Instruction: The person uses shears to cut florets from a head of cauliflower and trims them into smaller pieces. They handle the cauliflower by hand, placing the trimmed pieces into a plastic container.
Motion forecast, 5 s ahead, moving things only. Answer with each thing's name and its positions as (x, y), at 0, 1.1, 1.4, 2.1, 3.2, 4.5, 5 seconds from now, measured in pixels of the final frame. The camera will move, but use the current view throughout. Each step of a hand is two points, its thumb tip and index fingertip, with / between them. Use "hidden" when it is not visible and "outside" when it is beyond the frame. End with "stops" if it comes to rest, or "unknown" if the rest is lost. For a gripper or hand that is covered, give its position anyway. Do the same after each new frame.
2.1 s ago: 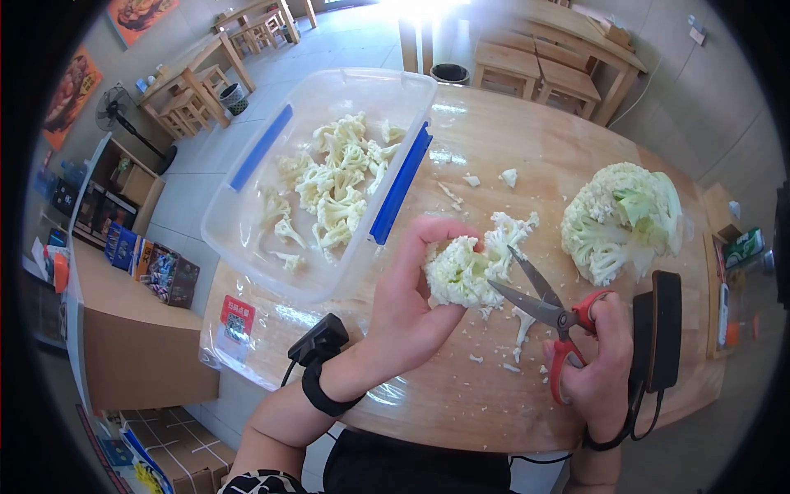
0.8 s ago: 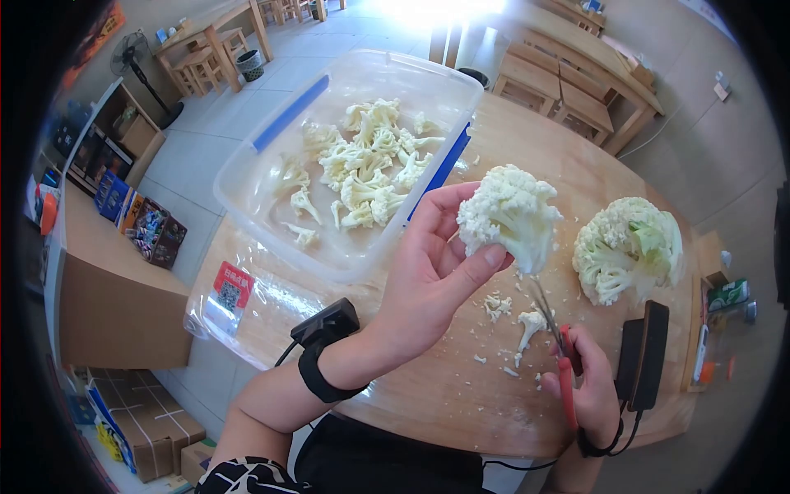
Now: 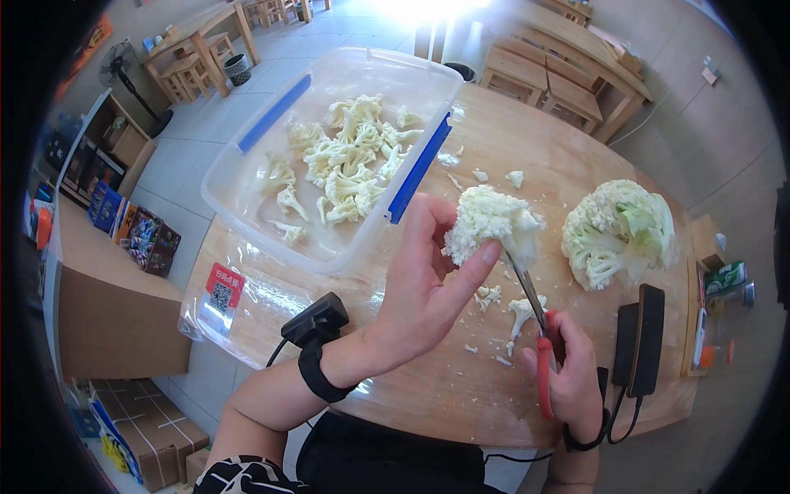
red-handled kitchen shears: (543, 331) (536, 335) (537, 332) (528, 339) (602, 312) (571, 296) (542, 330)
large cauliflower floret: (494, 226) (489, 231) (491, 230) (487, 232) (549, 326) (542, 294) (503, 216)
left hand: (496, 251)/(466, 223) (483, 256)/(461, 237) (489, 250)/(459, 234) (480, 253)/(462, 238) (542, 359)/(554, 302) (535, 318)/(525, 286) (485, 262)/(461, 186)
right hand: (518, 356)/(542, 331) (514, 356)/(532, 338) (521, 351)/(542, 329) (506, 358)/(518, 340) (536, 365)/(554, 310) (571, 320)/(538, 315) (519, 370)/(541, 325)

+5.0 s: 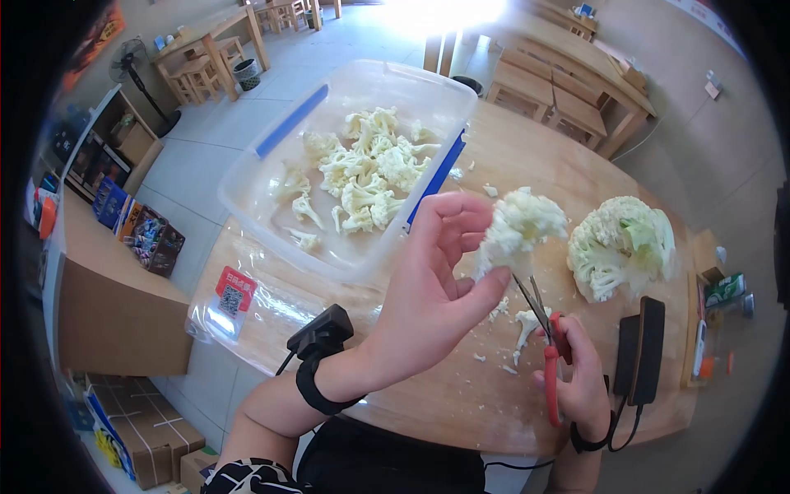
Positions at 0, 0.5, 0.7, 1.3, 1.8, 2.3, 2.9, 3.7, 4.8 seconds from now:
red-handled kitchen shears: (548, 338) (543, 349) (543, 350) (631, 315) (610, 324) (600, 324) (547, 352) (618, 332) (648, 371)
large cauliflower floret: (518, 230) (514, 238) (509, 235) (591, 323) (572, 320) (550, 295) (516, 249) (555, 334) hidden
left hand: (501, 272)/(481, 201) (511, 277)/(506, 201) (498, 259)/(495, 198) (546, 347)/(574, 302) (524, 312)/(549, 247) (546, 328)/(542, 255) (523, 297)/(504, 195) (548, 362)/(564, 286) (606, 298)/(608, 269)
right hand: (526, 376)/(548, 334) (524, 372)/(539, 357) (526, 372)/(541, 367) (577, 341)/(588, 307) (591, 340)/(566, 323) (579, 355)/(566, 328) (522, 379)/(544, 350) (557, 358)/(575, 331) (641, 386)/(639, 396)

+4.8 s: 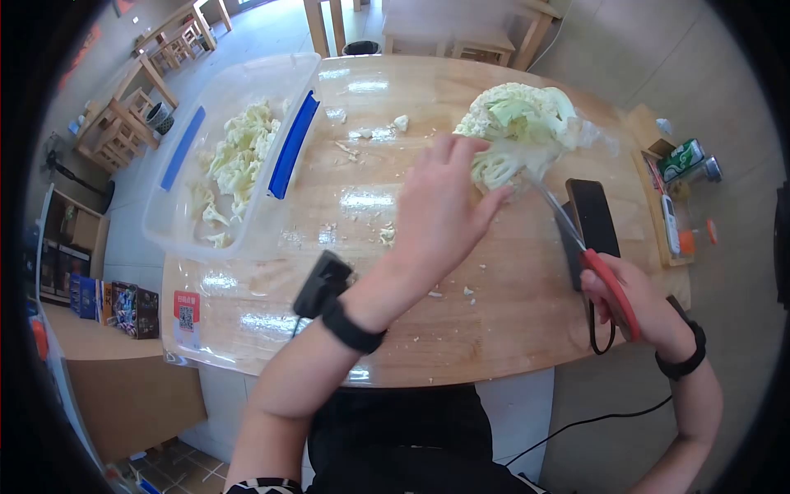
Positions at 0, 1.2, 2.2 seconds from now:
red-handled kitchen shears: (588, 256) (529, 234) (483, 187)
small elongated cauliflower floret: (496, 168) (411, 203) (332, 340)
left hand: (494, 188)/(482, 158) (399, 216)/(426, 180) (351, 258)/(352, 224)
right hand: (583, 275)/(591, 287) (466, 286)/(479, 263) (457, 212)/(454, 199)

